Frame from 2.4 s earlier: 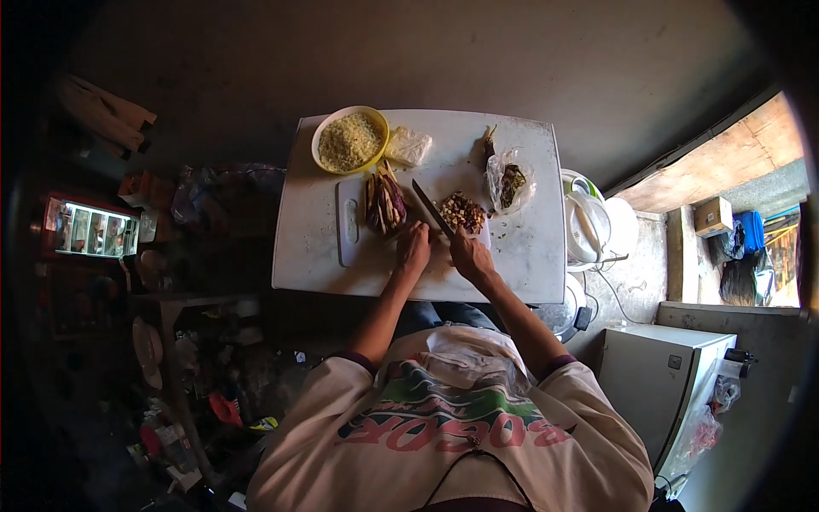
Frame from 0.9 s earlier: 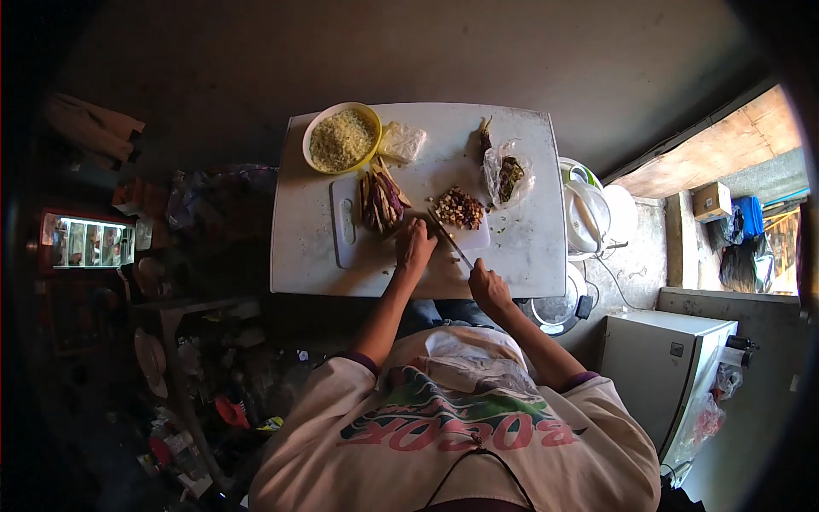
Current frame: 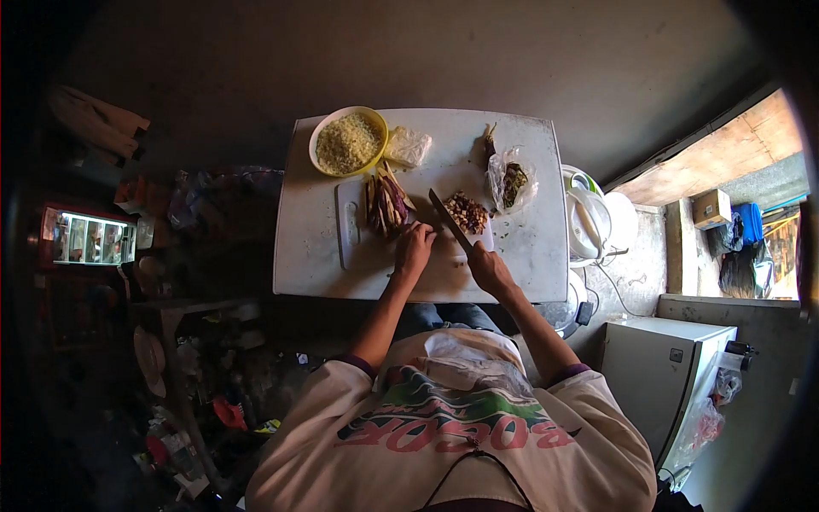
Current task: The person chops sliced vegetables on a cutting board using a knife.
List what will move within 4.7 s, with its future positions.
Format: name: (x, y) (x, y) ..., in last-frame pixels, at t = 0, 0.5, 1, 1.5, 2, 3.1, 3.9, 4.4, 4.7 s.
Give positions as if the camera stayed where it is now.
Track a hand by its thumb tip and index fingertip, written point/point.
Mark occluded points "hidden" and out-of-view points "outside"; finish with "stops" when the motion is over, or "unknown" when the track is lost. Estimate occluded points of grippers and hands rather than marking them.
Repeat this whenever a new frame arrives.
kitchen knife: (454, 227) (448, 238) (447, 238) (444, 237) (431, 221) (448, 235) stops
left hand: (433, 234)/(429, 231) (432, 240)/(428, 231) (432, 239)/(426, 229) (429, 239)/(426, 230) (429, 227)/(425, 227) (433, 239)/(427, 232) (414, 236)/(417, 226) (423, 234)/(426, 226) (428, 232)/(430, 225)
right hand: (470, 255)/(477, 253) (464, 272)/(471, 265) (462, 270)/(470, 267) (459, 271)/(467, 266) (445, 247)/(452, 243) (464, 265)/(472, 265) (458, 260)/(466, 265) stops

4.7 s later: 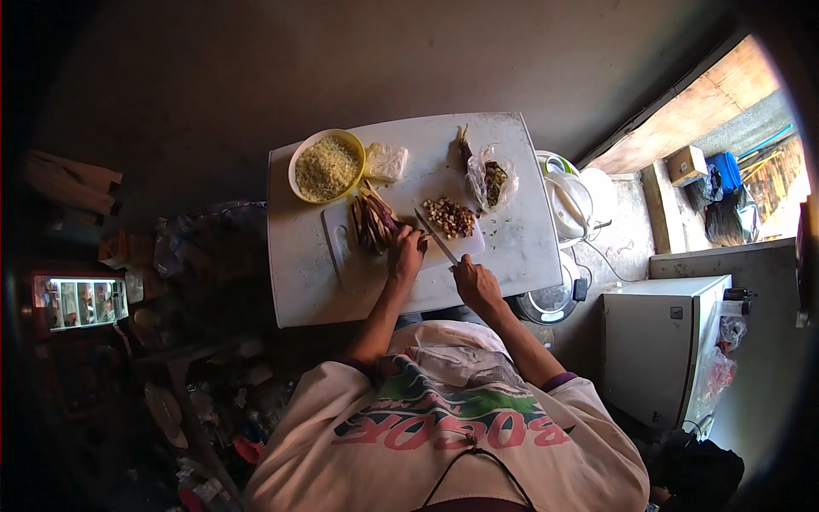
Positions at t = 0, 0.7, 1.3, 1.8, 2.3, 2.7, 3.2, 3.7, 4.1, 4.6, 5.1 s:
kitchen knife: (440, 242) (422, 219) (426, 228) (431, 235) (424, 216) (425, 232) (426, 229) (420, 215) (424, 228) (426, 228) (418, 213)
right hand: (454, 270)/(466, 266) (441, 247)/(447, 240) (443, 261)/(449, 255) (447, 266)/(453, 259) (442, 241)/(447, 230) (443, 263)/(449, 257) (443, 258)/(450, 251) (434, 241)/(443, 238) (439, 260)/(446, 254) (440, 256)/(447, 251) (433, 239)/(440, 234)

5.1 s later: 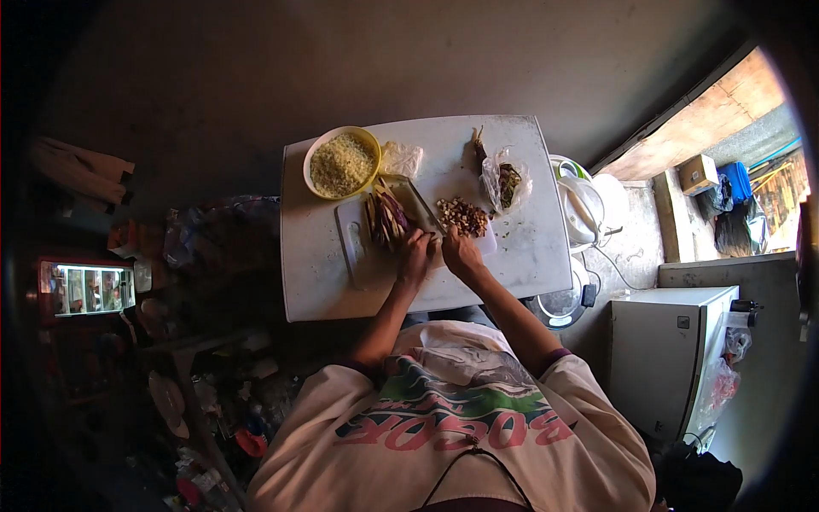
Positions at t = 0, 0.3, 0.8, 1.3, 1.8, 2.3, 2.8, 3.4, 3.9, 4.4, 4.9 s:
kitchen knife: (431, 212) (439, 236) (436, 223) (431, 212) (435, 226) (441, 228) (440, 231) (439, 224) (432, 216) (441, 230) (430, 216)
right hand: (446, 238)/(453, 234) (452, 266)/(459, 264) (447, 248)/(454, 244) (447, 239)/(454, 237) (448, 255)/(455, 256) (451, 257)/(458, 251) (456, 264)/(462, 260) (454, 249)/(460, 247) (448, 244)/(454, 236) (453, 258)/(461, 254) (447, 243)/(453, 239)

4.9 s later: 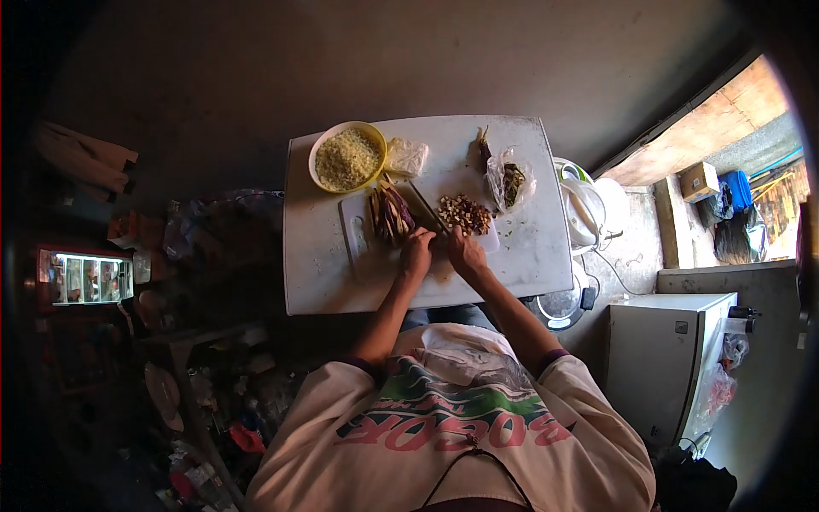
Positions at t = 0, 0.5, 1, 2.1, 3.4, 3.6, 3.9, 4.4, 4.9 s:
kitchen knife: (434, 212) (442, 232) (432, 213) (432, 227) (450, 237) (449, 226) (444, 239) (452, 222) (445, 209)
left hand: (430, 243)/(434, 233) (434, 241)/(433, 237) (425, 241)/(429, 231) (431, 245)/(427, 234) (439, 241)/(434, 231) (440, 239)/(434, 230) (434, 245)/(429, 237) (426, 232)/(421, 227) (396, 189)/(385, 180)
right hand: (450, 240)/(456, 236) (454, 261)/(461, 259) (451, 241)/(457, 237) (452, 254)/(458, 249) (468, 264)/(474, 262) (466, 257)/(472, 255) (457, 269)/(465, 270) (466, 252)/(473, 252) (461, 241)/(466, 238)

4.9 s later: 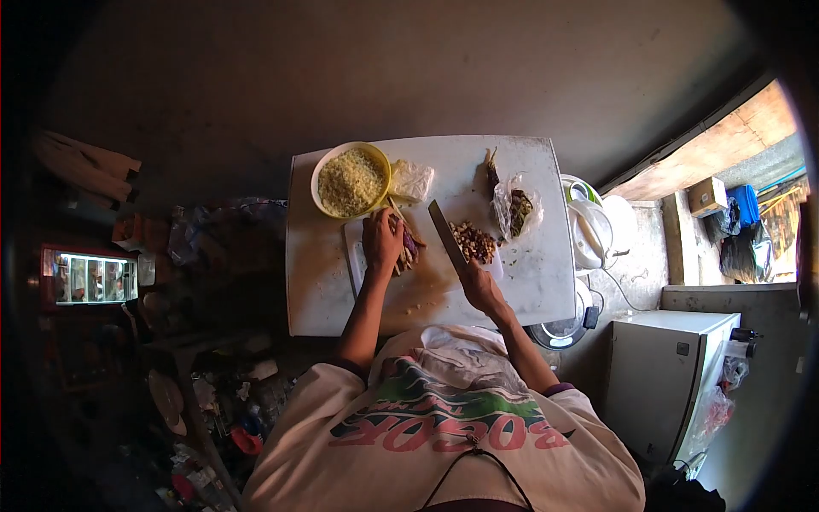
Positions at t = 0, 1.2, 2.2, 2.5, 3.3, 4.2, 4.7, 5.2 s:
kitchen knife: (449, 239) (455, 244) (467, 265) (471, 270) (468, 279) (464, 278) (451, 251) (454, 268)
purple eggplant strip: hidden (409, 244) (439, 266) (443, 266) (443, 266) (441, 267) (435, 270) (435, 269)
left hand: (399, 219)/(388, 209) (398, 237)/(395, 231) (432, 282)/(426, 277) (447, 272)/(440, 262) (444, 272)/(444, 262) (442, 273)/(442, 267) (443, 276)/(442, 266) (428, 283)/(431, 271)
right hand: (464, 272)/(469, 269) (467, 275)/(470, 261) (481, 294)/(487, 297) (489, 298)/(495, 298) (486, 307)/(494, 302) (482, 311)/(487, 302) (472, 280)/(478, 273) (473, 297)/(478, 292)

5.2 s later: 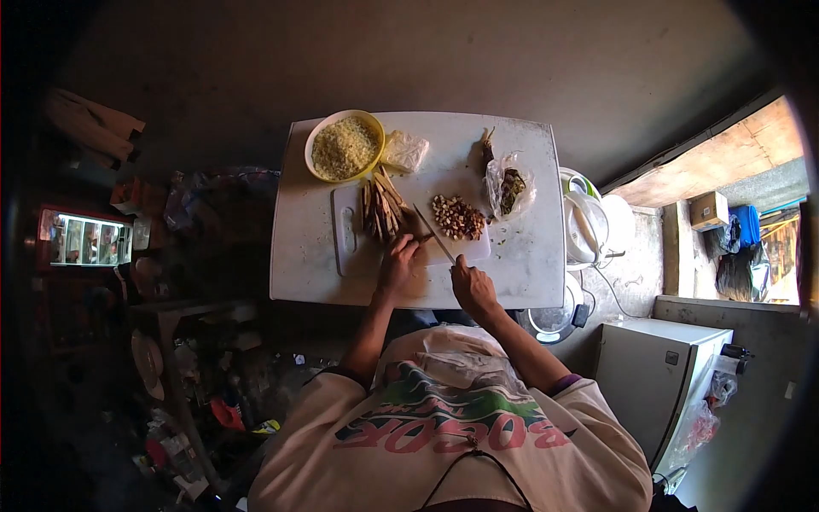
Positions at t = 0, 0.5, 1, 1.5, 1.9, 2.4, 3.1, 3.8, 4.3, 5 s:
kitchen knife: (439, 238) (423, 228) (444, 229) (446, 236) (430, 211) (439, 238) (436, 236) (433, 231) (425, 215) (429, 225)
right hand: (456, 270)/(462, 266) (444, 259)/(450, 253) (461, 260)/(468, 258) (461, 269)/(468, 264) (451, 244)/(456, 235) (452, 271)/(457, 268) (446, 267)/(455, 261) (447, 263)/(453, 257) (440, 246)/(447, 239) (442, 256)/(450, 247)

